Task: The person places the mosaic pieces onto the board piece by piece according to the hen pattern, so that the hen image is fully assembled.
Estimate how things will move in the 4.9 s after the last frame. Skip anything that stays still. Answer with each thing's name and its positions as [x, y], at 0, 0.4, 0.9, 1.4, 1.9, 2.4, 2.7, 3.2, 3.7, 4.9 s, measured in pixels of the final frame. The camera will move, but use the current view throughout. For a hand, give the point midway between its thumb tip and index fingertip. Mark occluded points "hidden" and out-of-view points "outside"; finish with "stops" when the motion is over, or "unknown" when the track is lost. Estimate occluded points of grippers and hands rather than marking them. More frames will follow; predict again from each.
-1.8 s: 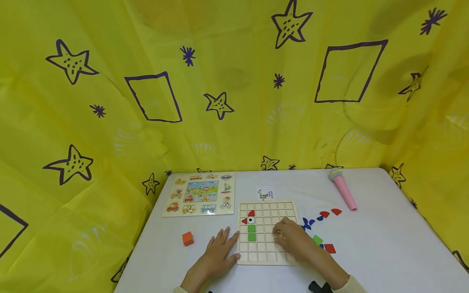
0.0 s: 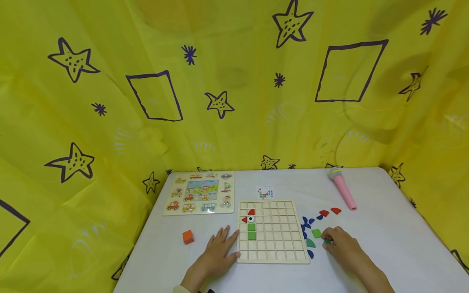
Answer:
dark green quarter-circle tile: [328, 242] [333, 237] [328, 238] [327, 237] [325, 239] [314, 241] [288, 242] [256, 246] [252, 244] [252, 244]
right hand: [326, 243] [330, 239] [330, 239] [326, 239] [329, 243] [315, 245] [291, 246] [258, 251] [256, 248] [275, 242]

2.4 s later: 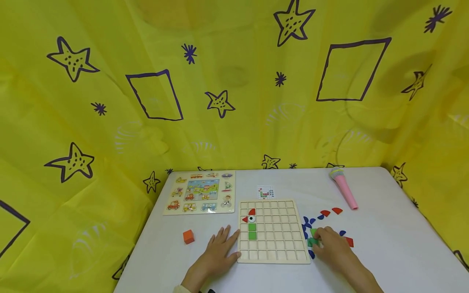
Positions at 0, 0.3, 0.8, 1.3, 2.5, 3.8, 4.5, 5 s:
dark green quarter-circle tile: [315, 242] [289, 242] [256, 246] [252, 244] stops
light green square tile: [314, 232] [314, 232] [314, 232] [314, 232] [314, 232] [314, 235] [294, 234] [269, 242]
right hand: [316, 245] [292, 246] [259, 251] [256, 248] [276, 242] [316, 237] [296, 236] [271, 245]

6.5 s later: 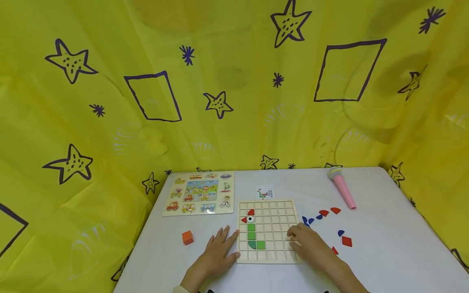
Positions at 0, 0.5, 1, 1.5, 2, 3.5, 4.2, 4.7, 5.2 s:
dark green quarter-circle tile: [309, 242] [309, 242] [313, 240] [315, 239] [312, 240] [272, 243] stops
right hand: [292, 242] [312, 244] [316, 242] [316, 242] [314, 243] [272, 250] [275, 247] [293, 234] [326, 217]

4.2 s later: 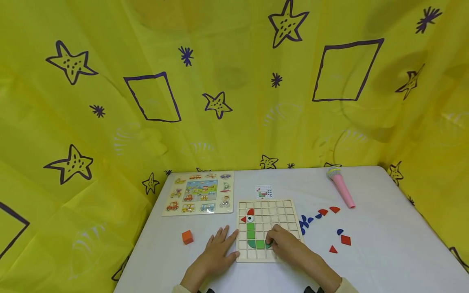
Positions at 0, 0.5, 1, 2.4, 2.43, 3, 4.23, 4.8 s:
red quarter-circle tile: [322, 212] [322, 212] [322, 212] [321, 209] [321, 209] [316, 207] [261, 233] [260, 233]
right hand: [274, 246] [292, 233] [325, 216] [324, 212] [324, 212] [320, 210] [263, 239] [261, 238]

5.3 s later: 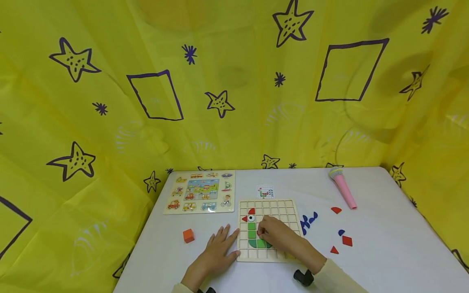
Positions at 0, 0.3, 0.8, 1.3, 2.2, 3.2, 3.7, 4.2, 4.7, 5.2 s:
red square tile: [347, 241] [347, 241] [347, 241] [347, 241] [347, 241] [323, 233] [299, 228] [274, 232] [271, 235] [270, 235]
right hand: [262, 238] [262, 237] [264, 237] [281, 226] [356, 244] [325, 235] [301, 231] [276, 236] stops

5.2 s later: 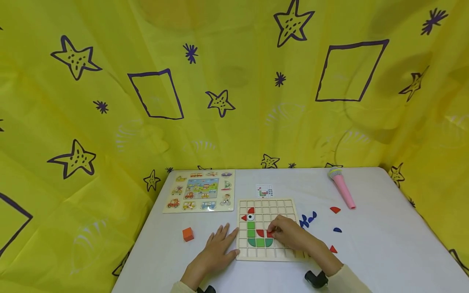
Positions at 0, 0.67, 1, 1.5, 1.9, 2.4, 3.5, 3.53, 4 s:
red quarter-circle tile: [335, 209] [335, 209] [335, 209] [335, 209] [334, 210] hidden [322, 216] [322, 217] [296, 223]
right hand: [274, 236] [272, 234] [275, 232] [319, 208] [335, 212] [333, 216] [324, 219] [323, 219] [298, 227]

